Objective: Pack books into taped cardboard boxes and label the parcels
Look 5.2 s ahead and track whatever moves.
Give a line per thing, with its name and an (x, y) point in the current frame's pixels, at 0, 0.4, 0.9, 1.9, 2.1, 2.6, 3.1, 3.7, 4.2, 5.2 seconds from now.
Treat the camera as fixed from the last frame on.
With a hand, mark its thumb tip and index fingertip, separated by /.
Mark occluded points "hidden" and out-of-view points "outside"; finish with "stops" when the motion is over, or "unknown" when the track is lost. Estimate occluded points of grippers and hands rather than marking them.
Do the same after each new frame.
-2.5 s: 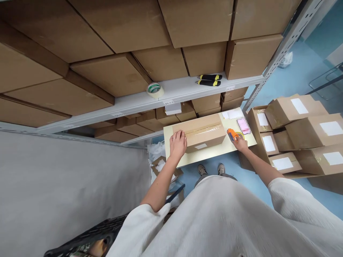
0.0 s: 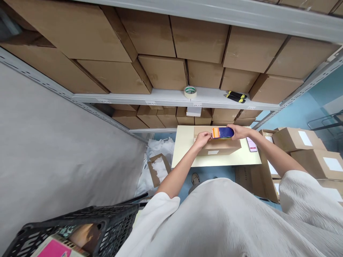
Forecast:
orange and blue tape dispenser: (223, 133) (219, 134) (218, 129) (220, 128) (220, 129) (220, 135) (228, 135) (248, 136) (245, 136) (237, 136)
right hand: (192, 140)/(188, 133) (188, 141)/(184, 134) (188, 140)/(184, 133) (189, 139)/(185, 132) (188, 139)/(185, 132) (188, 140)/(184, 133) (198, 139)/(193, 133) (219, 140)/(216, 135) (217, 141)/(214, 135) (205, 137)/(203, 133)

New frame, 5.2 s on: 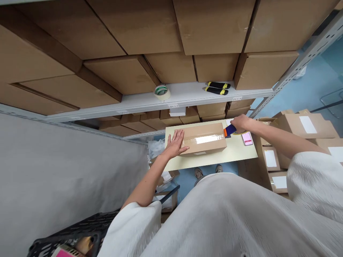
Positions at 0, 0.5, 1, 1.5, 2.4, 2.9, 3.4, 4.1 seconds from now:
orange and blue tape dispenser: (232, 130) (232, 141) (213, 114) (192, 85) (159, 93) stops
left hand: (148, 147)/(143, 132) (148, 147)/(144, 132) (149, 147)/(145, 132) (151, 148)/(147, 134) (148, 150)/(152, 139) (172, 145)/(177, 137) (200, 141)/(203, 137) (194, 133)/(192, 128)
right hand: (195, 134)/(193, 129) (194, 142)/(193, 140) unknown

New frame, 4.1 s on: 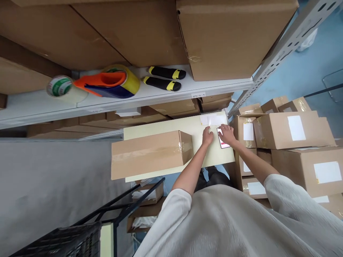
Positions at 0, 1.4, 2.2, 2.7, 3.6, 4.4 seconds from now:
left hand: (171, 134)/(170, 128) (173, 130)/(174, 124) (176, 127)/(173, 121) (174, 126)/(171, 121) (168, 126)/(168, 122) (158, 126)/(155, 122)
right hand: (179, 133)/(177, 130) (174, 123)/(177, 124) (176, 124)/(180, 121) (176, 125)/(176, 120) (185, 119)/(184, 116) (191, 120)/(191, 118)

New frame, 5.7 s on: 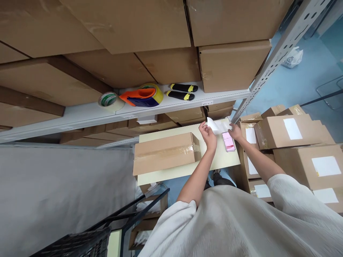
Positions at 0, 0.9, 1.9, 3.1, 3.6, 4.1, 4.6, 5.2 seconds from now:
long taped cardboard box: (166, 153) (166, 153) (166, 153) (166, 153) (166, 153) (177, 176) (207, 206) outside
white shipping label: (219, 126) (188, 141) (174, 154) (173, 155) (177, 156) (181, 168) (208, 197) (267, 253)
left hand: (166, 128)/(163, 123) (127, 146)/(122, 138) (115, 158)/(106, 150) (118, 162)/(126, 152) (119, 164)/(113, 151) (115, 170)/(108, 156) (130, 194)/(125, 178) (175, 223)/(175, 204)
right hand: (188, 132)/(187, 127) (151, 143)/(150, 142) (136, 151)/(139, 142) (126, 162)/(127, 150) (138, 157)/(146, 143) (149, 164)/(156, 151) (173, 190)/(179, 175) (223, 236)/(233, 221)

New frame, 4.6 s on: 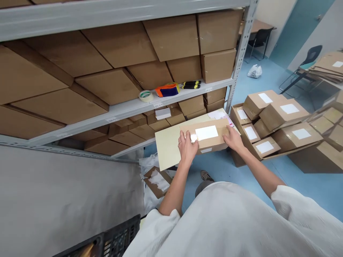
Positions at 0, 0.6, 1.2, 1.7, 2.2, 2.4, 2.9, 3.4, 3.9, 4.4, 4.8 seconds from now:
long taped cardboard box: (206, 136) (250, 159) (287, 163) (323, 140) (316, 131) (314, 130) (317, 130) (324, 127) (312, 118) stops
white shipping label: (206, 133) (252, 153) (294, 157) (331, 135) (325, 124) (323, 121) (326, 120) (335, 117) (324, 108) (324, 108) hidden
left hand: (155, 142)/(149, 132) (190, 148)/(186, 137) (218, 147)/(219, 137) (259, 138)/(262, 131) (272, 132)/(269, 126) (272, 132)/(270, 125) (273, 130)/(272, 122) (273, 129)/(269, 117) (234, 131)/(229, 123) (187, 140)/(182, 133) (169, 139)/(165, 134)
right hand: (183, 136)/(184, 127) (222, 149)/(225, 141) (259, 143)/(265, 137) (300, 123)/(303, 116) (293, 114)/(291, 111) (291, 113)/(289, 110) (288, 115)/(282, 113) (285, 117)/(276, 115) (254, 119)/(246, 117) (201, 133)/(197, 134) (181, 131)/(177, 131)

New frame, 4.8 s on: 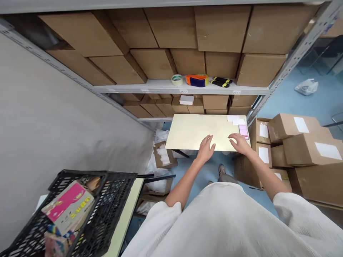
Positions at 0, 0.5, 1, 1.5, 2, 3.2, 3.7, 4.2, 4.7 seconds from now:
small pink illustrated book: (58, 243) (58, 243) (58, 243) (58, 243) (58, 243) outside (1, 225) (146, 151) (171, 135)
left hand: (174, 144)/(173, 137) (153, 140)/(151, 135) (105, 194)/(98, 188) (65, 246)/(54, 242) outside outside outside (106, 166)/(111, 162) (130, 142)/(131, 141)
right hand: (189, 141)/(186, 140) (165, 132)/(162, 133) (116, 174)/(114, 176) (72, 218)/(71, 222) (30, 252)/outside outside outside (111, 154)/(108, 149) (142, 144)/(145, 141)

